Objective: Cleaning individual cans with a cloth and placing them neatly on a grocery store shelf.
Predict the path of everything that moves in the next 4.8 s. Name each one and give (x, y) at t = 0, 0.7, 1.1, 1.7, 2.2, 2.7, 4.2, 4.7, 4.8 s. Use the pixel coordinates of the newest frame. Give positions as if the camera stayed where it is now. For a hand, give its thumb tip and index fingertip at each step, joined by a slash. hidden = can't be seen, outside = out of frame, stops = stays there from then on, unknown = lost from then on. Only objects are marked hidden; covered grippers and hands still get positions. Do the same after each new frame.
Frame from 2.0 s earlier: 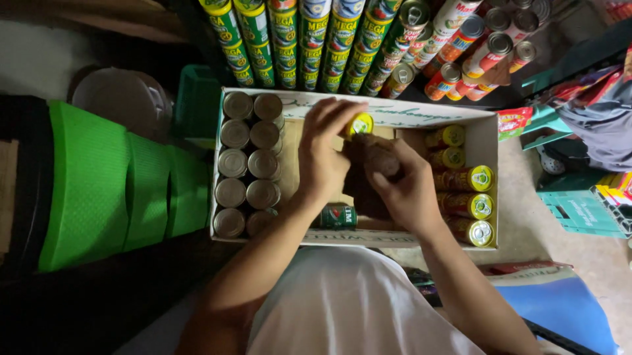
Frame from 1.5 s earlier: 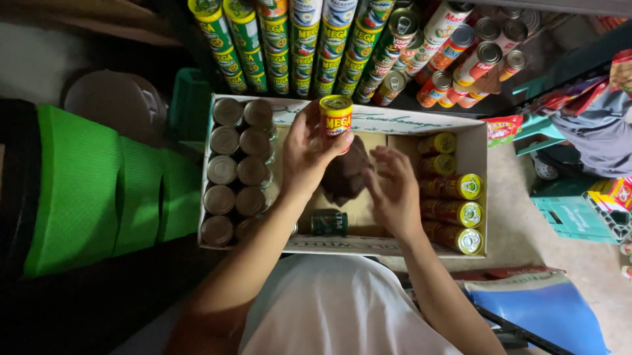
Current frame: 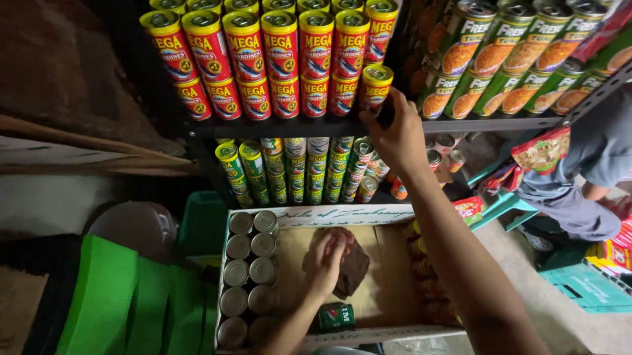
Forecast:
brown cloth: (348, 264) (337, 260) (343, 257) (343, 257) (343, 257) (343, 257) (313, 264) (316, 262) (329, 240)
red and yellow sardine can: hidden hidden hidden (441, 260) (443, 252) (337, 245) (311, 240) (317, 240) (319, 252)
left hand: (342, 238)/(349, 236) (357, 257)/(361, 257) (363, 260)/(368, 267) (390, 294)/(394, 291) (386, 286)/(387, 280) (337, 235)/(341, 239) (294, 225)/(308, 226) (296, 228)/(319, 228) (302, 231)/(324, 230)
right hand: (366, 119)/(384, 90) (361, 119)/(381, 89) (405, 181)/(423, 144) (440, 262)/(442, 243) (444, 257)/(451, 236) (369, 226)/(363, 219) (299, 285)/(302, 254) (314, 284)/(293, 247) (326, 255)/(311, 221)

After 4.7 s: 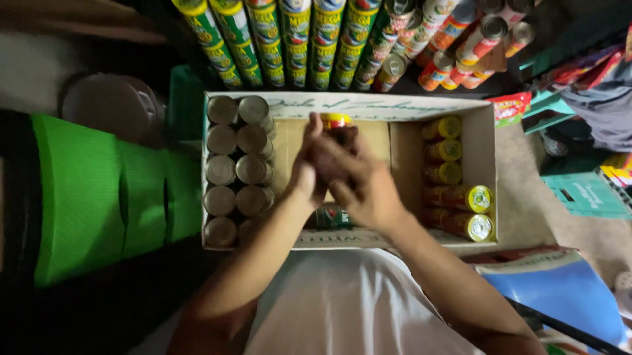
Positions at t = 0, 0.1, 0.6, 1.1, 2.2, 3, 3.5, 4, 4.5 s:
brown cloth: (334, 156) (352, 131) (363, 111) (358, 119) (336, 168) (373, 162) (366, 161) (380, 140) (392, 161)
red and yellow sardine can: (336, 130) (337, 145) (344, 142) (337, 140) (330, 133) (331, 123) (343, 125) (339, 125) (333, 124)
left hand: (311, 114)/(338, 118) (317, 119)/(344, 120) (325, 119)/(343, 122) (314, 114)/(341, 116) (314, 116)/(333, 124) (312, 113)/(336, 118) (337, 121)/(348, 123) (340, 124)/(344, 123) (361, 138)/(331, 107)
right hand: (331, 180)/(309, 134) (348, 148)/(335, 101) (357, 118)/(347, 82) (342, 116)/(338, 81) (331, 184)/(312, 142) (363, 155)/(370, 141) (370, 161)/(373, 160) (383, 142)/(394, 123) (376, 150)/(396, 144)

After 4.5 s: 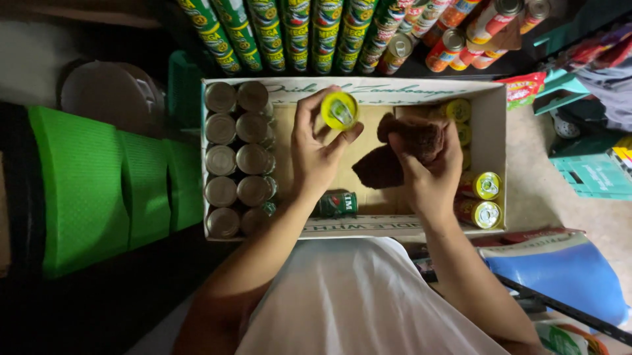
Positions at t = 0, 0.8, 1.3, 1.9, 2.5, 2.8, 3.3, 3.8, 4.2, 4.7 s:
brown cloth: (400, 150) (380, 151) (383, 141) (422, 129) (370, 163) stops
red and yellow sardine can: (338, 111) (359, 128) (356, 129) (353, 119) (351, 116) (352, 115) (372, 100) outside outside outside
left hand: (367, 126)/(335, 94) (368, 139)/(367, 108) (369, 142)/(363, 111) (362, 131)/(353, 98) (366, 126)/(333, 93) (351, 115)/(334, 90) (380, 112)/(355, 80) outside (354, 9)/outside (360, 4)/outside
right hand: (383, 139)/(404, 132) (384, 161)/(383, 151) (383, 133)/(388, 127) (415, 131)/(440, 144) (373, 154)/(377, 122) (367, 155)/(372, 122) (365, 138)/(384, 94) outside outside outside

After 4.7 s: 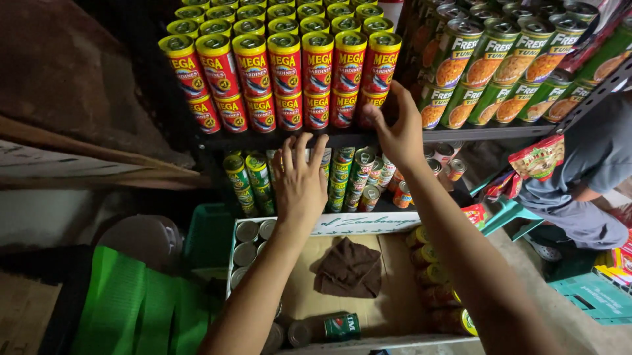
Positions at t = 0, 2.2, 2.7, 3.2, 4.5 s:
red and yellow sardine can: (371, 106) (357, 109) (363, 116) (387, 122) hidden
right hand: (363, 105)/(385, 81) (338, 128)/(367, 87) (341, 133)/(371, 94) (356, 138)/(396, 91) (496, 315)/(501, 305)

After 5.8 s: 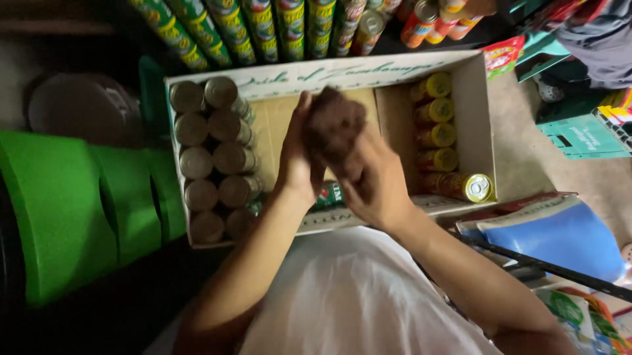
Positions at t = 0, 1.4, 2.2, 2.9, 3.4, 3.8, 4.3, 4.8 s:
brown cloth: (336, 130) (356, 136) (380, 154) (392, 143) (398, 137) (395, 142) (376, 169) (389, 144)
red and yellow sardine can: (318, 128) (331, 120) (346, 132) (340, 123) (342, 119) (338, 116) (337, 113) (347, 136)
left hand: (307, 101)/(328, 96) (311, 113)/(332, 105) (321, 105)/(358, 108) (309, 97)/(334, 93) (339, 115)/(345, 115) (327, 113)/(341, 101) (349, 122)/(332, 87) (356, 146)/(356, 114)
right hand: (343, 177)/(353, 169) (361, 161)/(363, 133) (364, 161)/(378, 147) (367, 147)/(371, 131) (372, 149)/(410, 172) (371, 153)/(404, 181) (354, 170)/(372, 169) (370, 150)/(403, 174)

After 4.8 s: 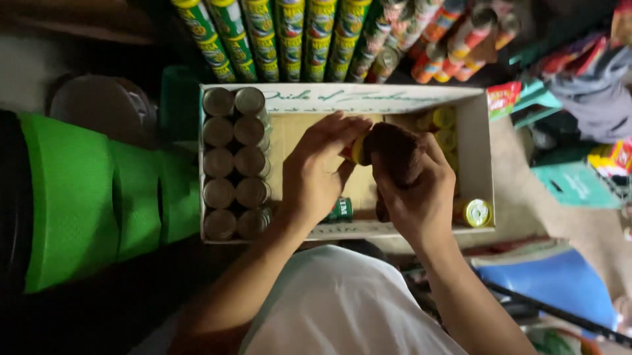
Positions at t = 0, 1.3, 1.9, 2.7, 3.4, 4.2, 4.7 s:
brown cloth: (395, 156) (405, 172) (369, 153) (376, 151) stops
red and yellow sardine can: (355, 146) (382, 132) (332, 132) outside outside hidden hidden
red and yellow sardine can: (472, 212) (472, 212) (472, 212) hidden hidden (463, 221) (426, 186)
left hand: (363, 156)/(367, 125) (381, 153)/(393, 109) (316, 132)/(331, 102) outside (346, 105)/(357, 94) (454, 222)/(478, 201) (424, 194)/(419, 175)
right hand: (376, 161)/(405, 185) (387, 174)/(421, 183) (385, 160)/(391, 137) outside outside (598, 189)/(604, 194) (494, 127)/(492, 125)

